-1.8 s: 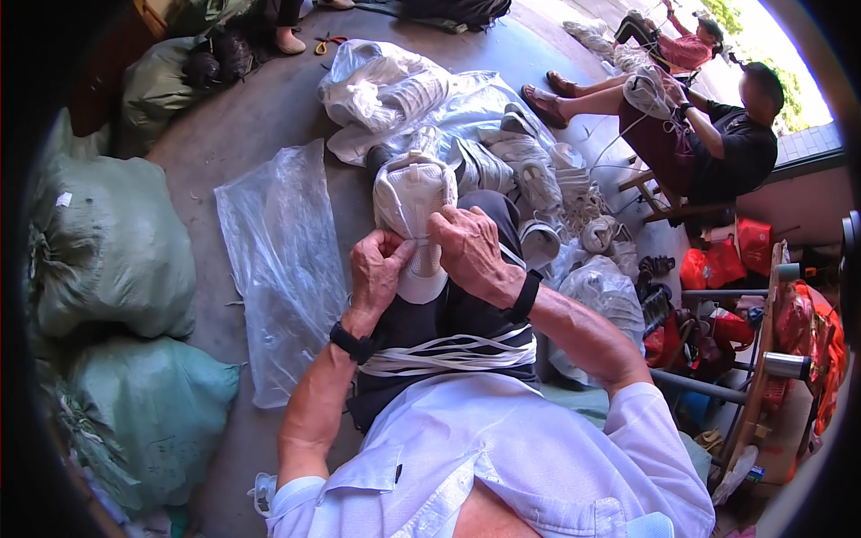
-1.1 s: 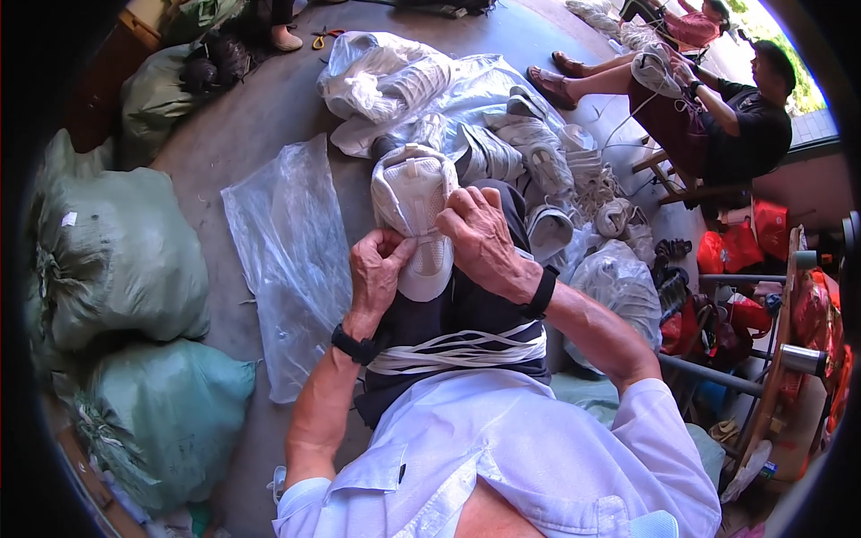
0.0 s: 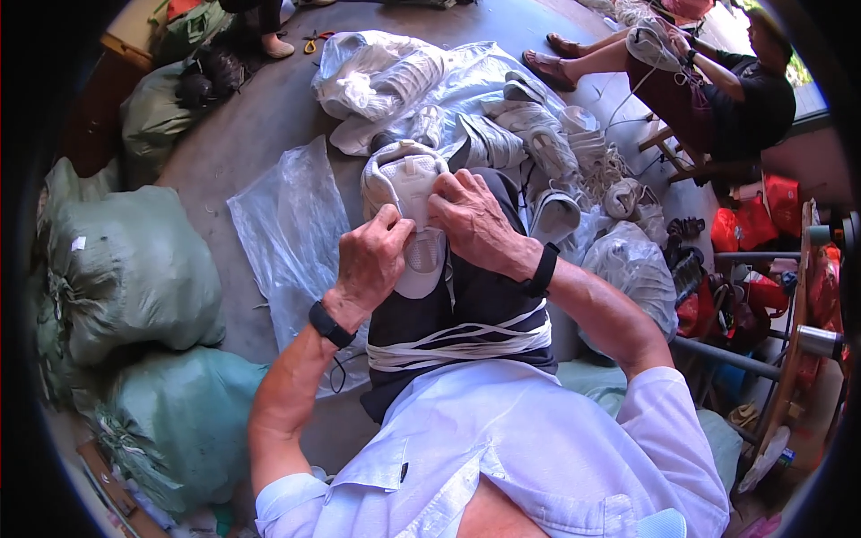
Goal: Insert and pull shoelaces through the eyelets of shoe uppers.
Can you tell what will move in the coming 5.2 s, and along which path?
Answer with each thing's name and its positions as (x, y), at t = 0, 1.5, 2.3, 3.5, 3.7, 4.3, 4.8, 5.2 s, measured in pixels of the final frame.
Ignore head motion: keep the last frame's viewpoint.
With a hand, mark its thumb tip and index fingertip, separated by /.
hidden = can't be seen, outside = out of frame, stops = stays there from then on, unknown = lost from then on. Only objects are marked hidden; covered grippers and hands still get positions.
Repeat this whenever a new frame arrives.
white shoelace: (422, 230) (415, 229) (349, 235) (407, 222) (416, 223) (435, 231) (429, 231) (436, 233)
left hand: (406, 234)/(409, 229) (402, 235)/(385, 231) (69, 353)/(73, 355) (80, 367)/(85, 377) (93, 367)/(98, 374) (80, 354)/(85, 366) (129, 259)/(139, 250) (393, 242)/(409, 247)
right hand: (443, 225)/(437, 211) (438, 232)/(429, 210) (438, 233)/(428, 215) (545, 235)/(545, 251) (660, 235)/(654, 244) (761, 269)/(754, 262) (741, 247)/(731, 246) (467, 311)/(461, 282)

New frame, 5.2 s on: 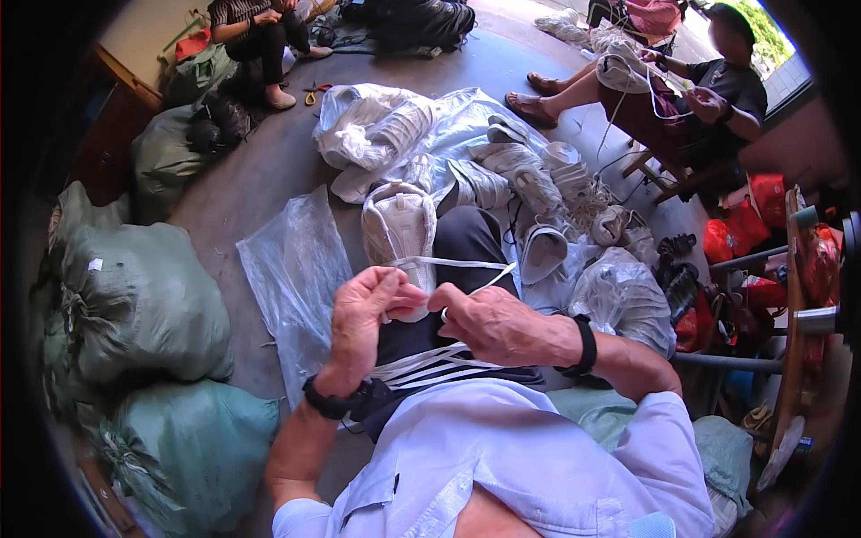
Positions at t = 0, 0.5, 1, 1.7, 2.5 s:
left hand: (383, 270)/(398, 275) (430, 288)/(437, 301) (429, 274)/(440, 284) (443, 292)/(455, 299) (451, 294)/(461, 297)
right hand: (451, 329)/(443, 303) (450, 298)/(455, 288) (452, 311)/(445, 288) (445, 304)/(439, 280) (456, 281)/(443, 281)

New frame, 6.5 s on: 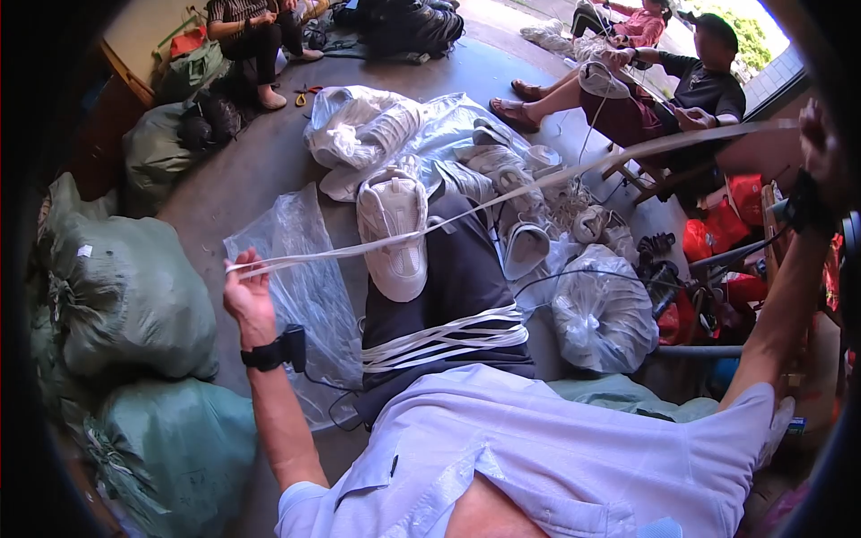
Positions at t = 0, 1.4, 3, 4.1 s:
white shoelace: (401, 238) (404, 245) (408, 244) (429, 246)
left hand: (225, 263)/(242, 253) (403, 246)/(403, 225) (412, 251)/(410, 235) (412, 247)/(409, 241)

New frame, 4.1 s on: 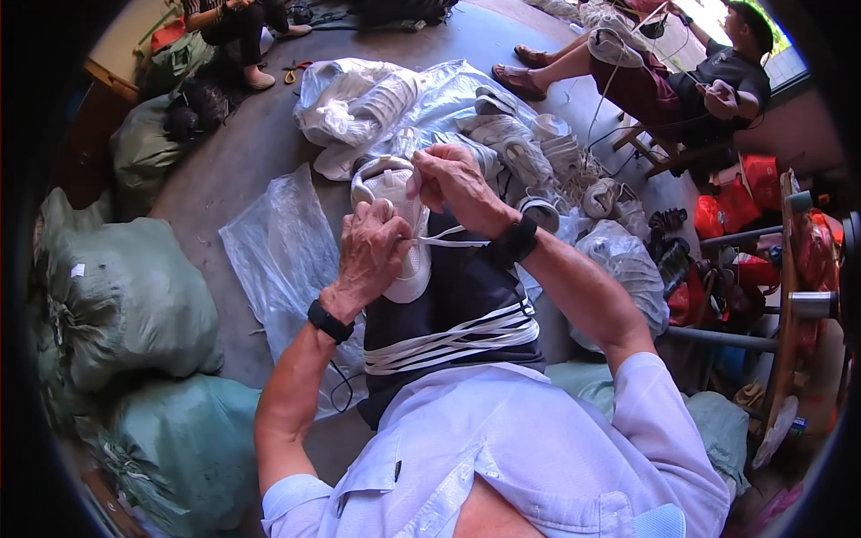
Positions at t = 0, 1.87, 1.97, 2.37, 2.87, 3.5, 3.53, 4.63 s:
white shoelace: (428, 241) (405, 237) (357, 263) (400, 238) stops
left hand: (409, 240)/(405, 235) (146, 361)/(146, 350) (151, 404)/(150, 394) (142, 382)/(144, 368) (342, 271)/(368, 273) (373, 258)/(373, 261) (371, 254)/(372, 257) (383, 241)/(380, 213)
right hand: (419, 151)/(419, 176) (759, 161)/(759, 162) (769, 167)/(768, 167) (640, 193)/(643, 186) (387, 289)/(377, 279) (415, 270)/(398, 239) (417, 274)/(396, 240) (410, 251)/(399, 230)

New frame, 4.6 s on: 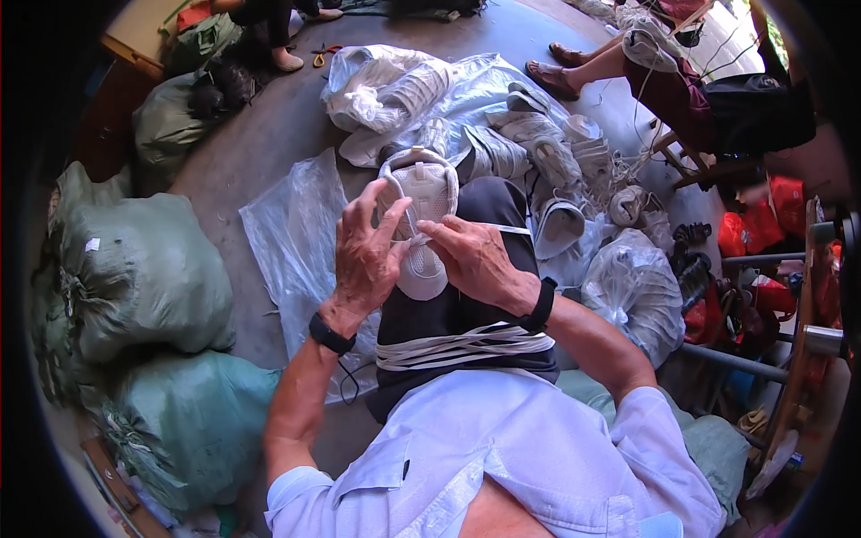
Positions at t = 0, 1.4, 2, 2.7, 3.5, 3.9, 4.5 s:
white shoe upper: (421, 222) (415, 221) (417, 230) (423, 224) (421, 226) (438, 211) (423, 224)
white shoelace: (422, 238) (421, 237) (434, 229) (465, 226) (447, 236) (474, 217) (473, 219)
left hand: (404, 236)/(403, 207) (402, 253)/(403, 235) (404, 249)/(401, 239) (403, 244)/(389, 213) (384, 239)/(406, 252) (422, 223)/(429, 237) (439, 207)/(436, 205)
right hand: (432, 248)/(422, 226) (411, 236)/(409, 238) (595, 105)/(592, 109) (751, 166)/(743, 170) (763, 250)/(760, 240) (829, 207)/(824, 202) (800, 179)/(792, 166)

